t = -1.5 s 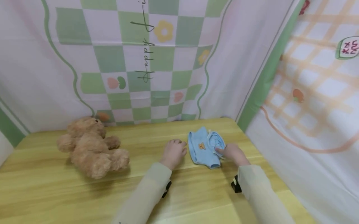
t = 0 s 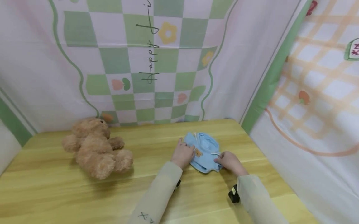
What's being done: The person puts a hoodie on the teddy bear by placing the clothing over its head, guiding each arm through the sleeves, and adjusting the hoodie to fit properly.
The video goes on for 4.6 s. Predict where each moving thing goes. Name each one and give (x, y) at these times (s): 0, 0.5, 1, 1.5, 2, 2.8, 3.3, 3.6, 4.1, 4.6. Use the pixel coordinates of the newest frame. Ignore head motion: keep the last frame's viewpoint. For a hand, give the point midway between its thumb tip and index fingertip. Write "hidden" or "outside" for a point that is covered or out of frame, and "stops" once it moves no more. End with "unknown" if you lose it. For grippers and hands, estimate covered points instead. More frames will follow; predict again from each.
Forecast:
small light blue hoodie: (202, 152) (196, 158) (196, 158) (193, 158) (190, 158) (178, 140) (150, 130) (133, 131) (110, 136) (102, 139)
left hand: (201, 152) (189, 145) (190, 150) (186, 150) (183, 148) (173, 128) (145, 116) (127, 118) (101, 124) (92, 133)
right hand: (226, 162) (217, 163) (216, 157) (212, 157) (210, 156) (198, 135) (174, 126) (158, 127) (138, 134) (129, 139)

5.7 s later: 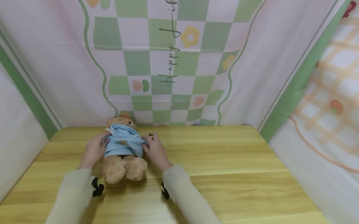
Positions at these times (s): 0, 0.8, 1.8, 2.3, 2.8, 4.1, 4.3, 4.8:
brown teddy bear: (124, 159) (127, 159) (144, 161) (162, 162) (176, 163) (180, 160) stops
small light blue hoodie: (124, 141) (128, 141) (144, 142) (160, 144) (173, 145) (174, 145) (174, 145) (176, 134)
left hand: (117, 136) (122, 137) (138, 140) (153, 143) (165, 144) (168, 147) (170, 152) (166, 138)
right hand: (149, 141) (151, 145) (169, 145) (184, 141) (198, 143) (194, 150) (196, 151) (198, 130)

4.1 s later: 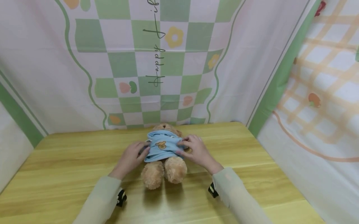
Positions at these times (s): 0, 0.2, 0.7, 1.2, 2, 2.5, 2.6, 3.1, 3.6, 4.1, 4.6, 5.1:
brown teddy bear: (164, 162) (164, 162) (164, 162) (164, 162) (164, 162) (164, 162) (164, 162) (167, 157) (160, 161) (156, 165) (154, 165) (153, 165)
small light blue hoodie: (164, 145) (164, 145) (165, 134) (167, 120) (181, 108) (174, 122) (172, 122) (164, 124) (159, 125) (157, 126) (155, 128) (155, 130)
left hand: (158, 147) (160, 152) (155, 139) (161, 116) (176, 107) (172, 122) (169, 124) (160, 125) (159, 124) (151, 127) (149, 130) (150, 131)
right hand: (184, 149) (185, 150) (187, 129) (185, 112) (200, 109) (193, 124) (190, 126) (182, 125) (177, 125) (175, 127) (173, 131) (173, 134)

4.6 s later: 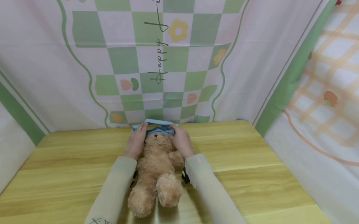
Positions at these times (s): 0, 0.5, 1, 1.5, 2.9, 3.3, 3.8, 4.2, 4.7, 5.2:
brown teddy bear: (156, 169) (154, 169) (152, 168) (152, 168) (148, 169) (148, 171) (149, 171) (151, 172) (152, 175) (153, 177)
small light blue hoodie: (158, 127) (157, 129) (157, 129) (157, 130) (156, 133) (155, 136) stops
left hand: (152, 129) (152, 130) (151, 136) (150, 134) (157, 143) (154, 146) (155, 148) (157, 144) (156, 148) (156, 148)
right hand: (176, 131) (176, 133) (175, 140) (177, 135) (174, 145) (174, 145) (177, 141) (180, 145) (170, 146) (170, 139)

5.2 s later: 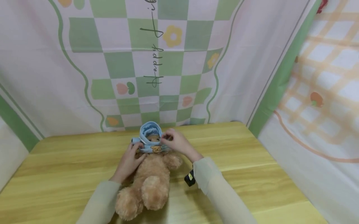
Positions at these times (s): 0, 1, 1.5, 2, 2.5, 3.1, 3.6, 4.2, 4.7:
left hand: (153, 150) (155, 152) (150, 154) (149, 155) (159, 159) (149, 158) (150, 157) (156, 158) (161, 155)
right hand: (167, 141) (169, 145) (165, 143) (180, 150) (175, 149) (174, 150) (174, 148) (177, 152) (165, 138)

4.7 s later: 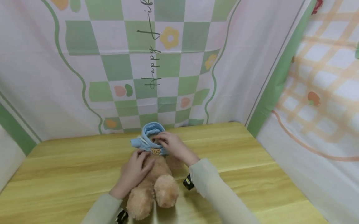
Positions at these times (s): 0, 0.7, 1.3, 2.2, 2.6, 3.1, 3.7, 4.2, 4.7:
brown teddy bear: (155, 175) (155, 174) (153, 173) (153, 173) (153, 172) (164, 167) (171, 167) (162, 165) (157, 164)
small light blue hoodie: (149, 141) (152, 140) (151, 142) (154, 141) (151, 140) (158, 133) (160, 130) (148, 128) (139, 131)
left hand: (160, 156) (156, 153) (157, 158) (162, 159) (161, 156) (168, 153) (159, 146) (161, 143) (154, 143)
right hand: (164, 139) (168, 144) (165, 141) (176, 161) (176, 153) (183, 144) (180, 142) (171, 146) (173, 150)

